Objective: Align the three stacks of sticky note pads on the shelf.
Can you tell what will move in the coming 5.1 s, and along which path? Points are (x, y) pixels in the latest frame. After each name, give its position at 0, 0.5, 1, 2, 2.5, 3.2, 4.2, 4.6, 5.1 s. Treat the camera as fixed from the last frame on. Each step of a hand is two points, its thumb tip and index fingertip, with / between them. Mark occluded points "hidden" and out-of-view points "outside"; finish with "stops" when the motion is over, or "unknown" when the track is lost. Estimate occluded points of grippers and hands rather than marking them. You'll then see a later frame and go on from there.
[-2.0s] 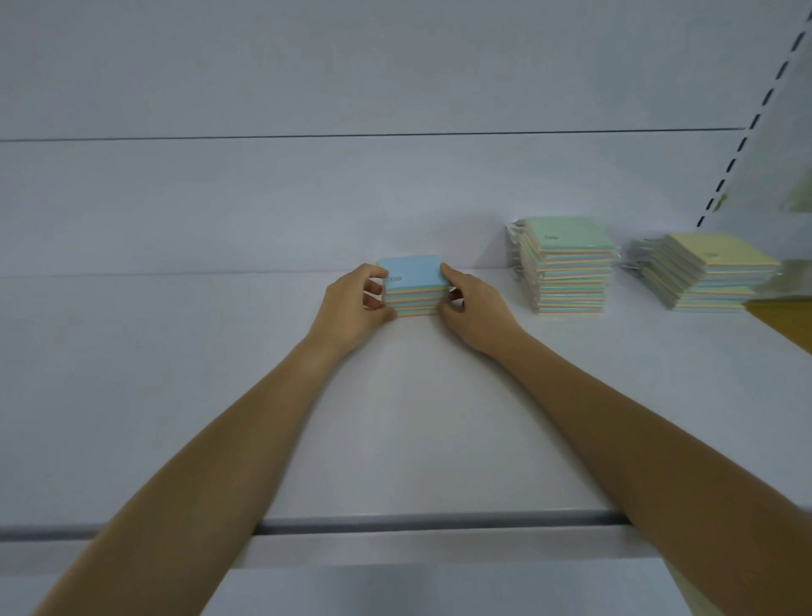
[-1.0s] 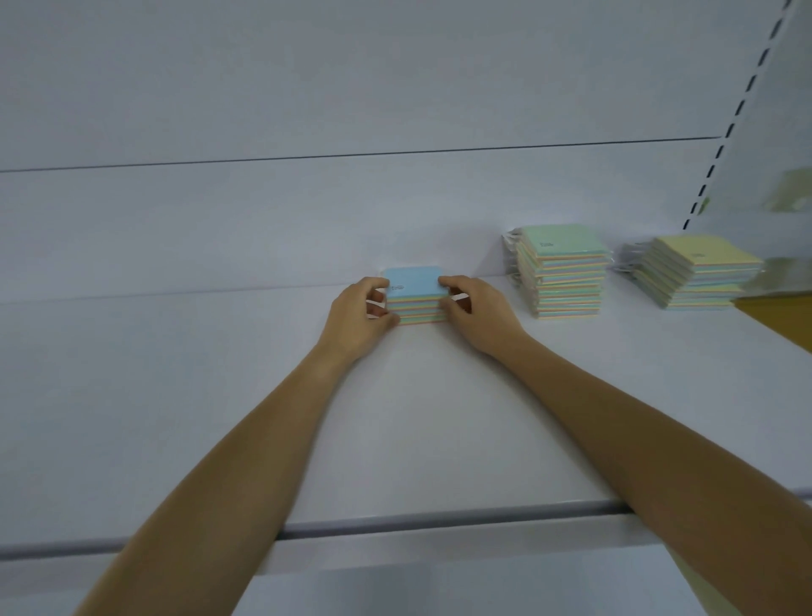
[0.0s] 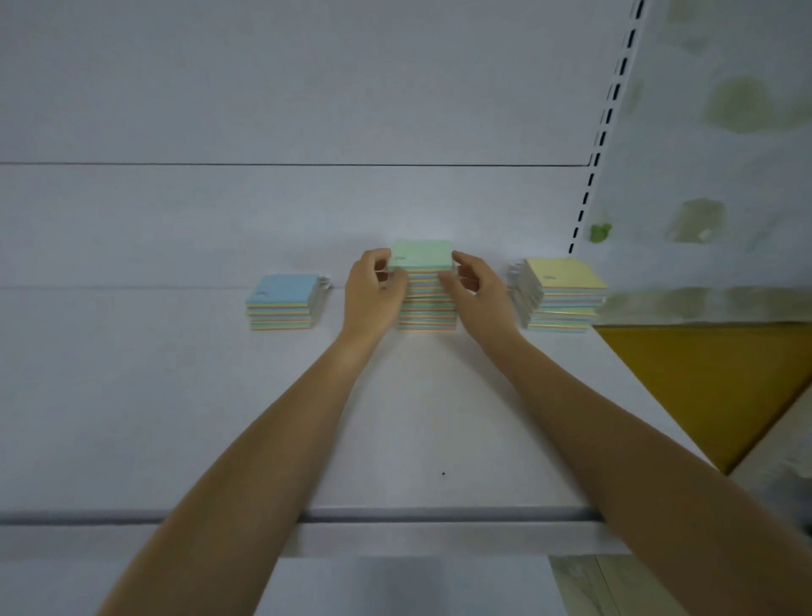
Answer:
left hand: (397, 271)/(390, 254) (404, 271)/(394, 253) (400, 277)/(379, 263) (403, 294)/(380, 272) (411, 314)/(386, 280) (410, 297)/(385, 278) (407, 326)/(401, 310) (408, 310)/(400, 308) (405, 300)/(400, 319)
right hand: (444, 276)/(449, 258) (454, 269)/(450, 259) (447, 291)/(446, 271) (453, 295)/(455, 274) (447, 313)/(451, 283) (451, 296)/(458, 281) (451, 323)/(445, 313) (451, 309)/(448, 309) (453, 304)/(447, 309)

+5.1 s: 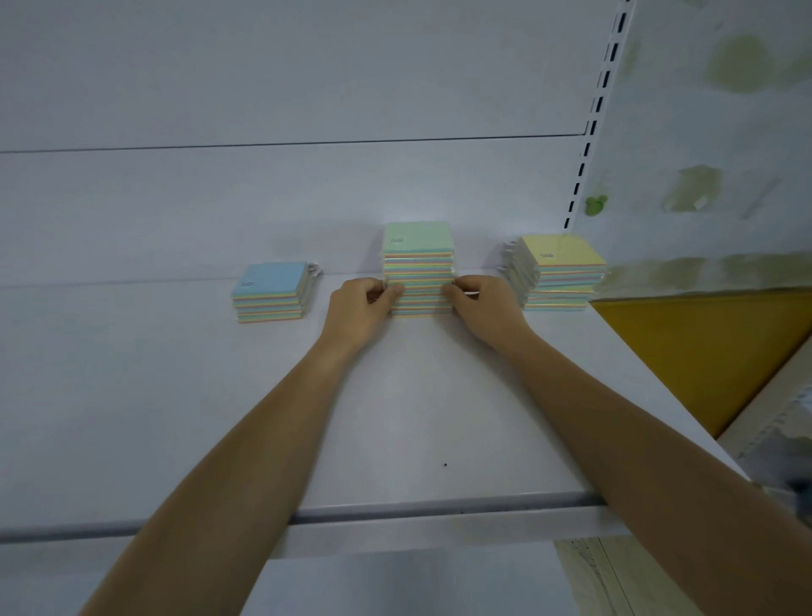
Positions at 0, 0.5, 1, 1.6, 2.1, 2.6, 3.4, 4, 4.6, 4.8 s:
green-topped sticky note stack: (417, 268) (417, 268) (418, 267) (440, 268) stops
yellow-topped sticky note stack: (558, 271) (558, 271) (558, 271) (558, 271) (587, 273) (594, 272) (592, 271) stops
left hand: (398, 285)/(393, 304) (399, 306)/(388, 290) (400, 312)/(388, 288) (459, 241)/(454, 203) (541, 295)/(509, 276) (548, 275)/(536, 281) (537, 273)/(522, 240) (535, 267)/(530, 248) (540, 287)/(509, 254) (538, 287)/(508, 255)
right hand: (448, 287)/(441, 292) (448, 301)/(443, 284) (449, 303)/(447, 287) (536, 223)/(543, 187) (592, 287)/(589, 263) (593, 279)/(573, 291) (594, 279)/(588, 242) (600, 264)/(596, 243) (587, 291)/(600, 255) (586, 290)/(598, 257)

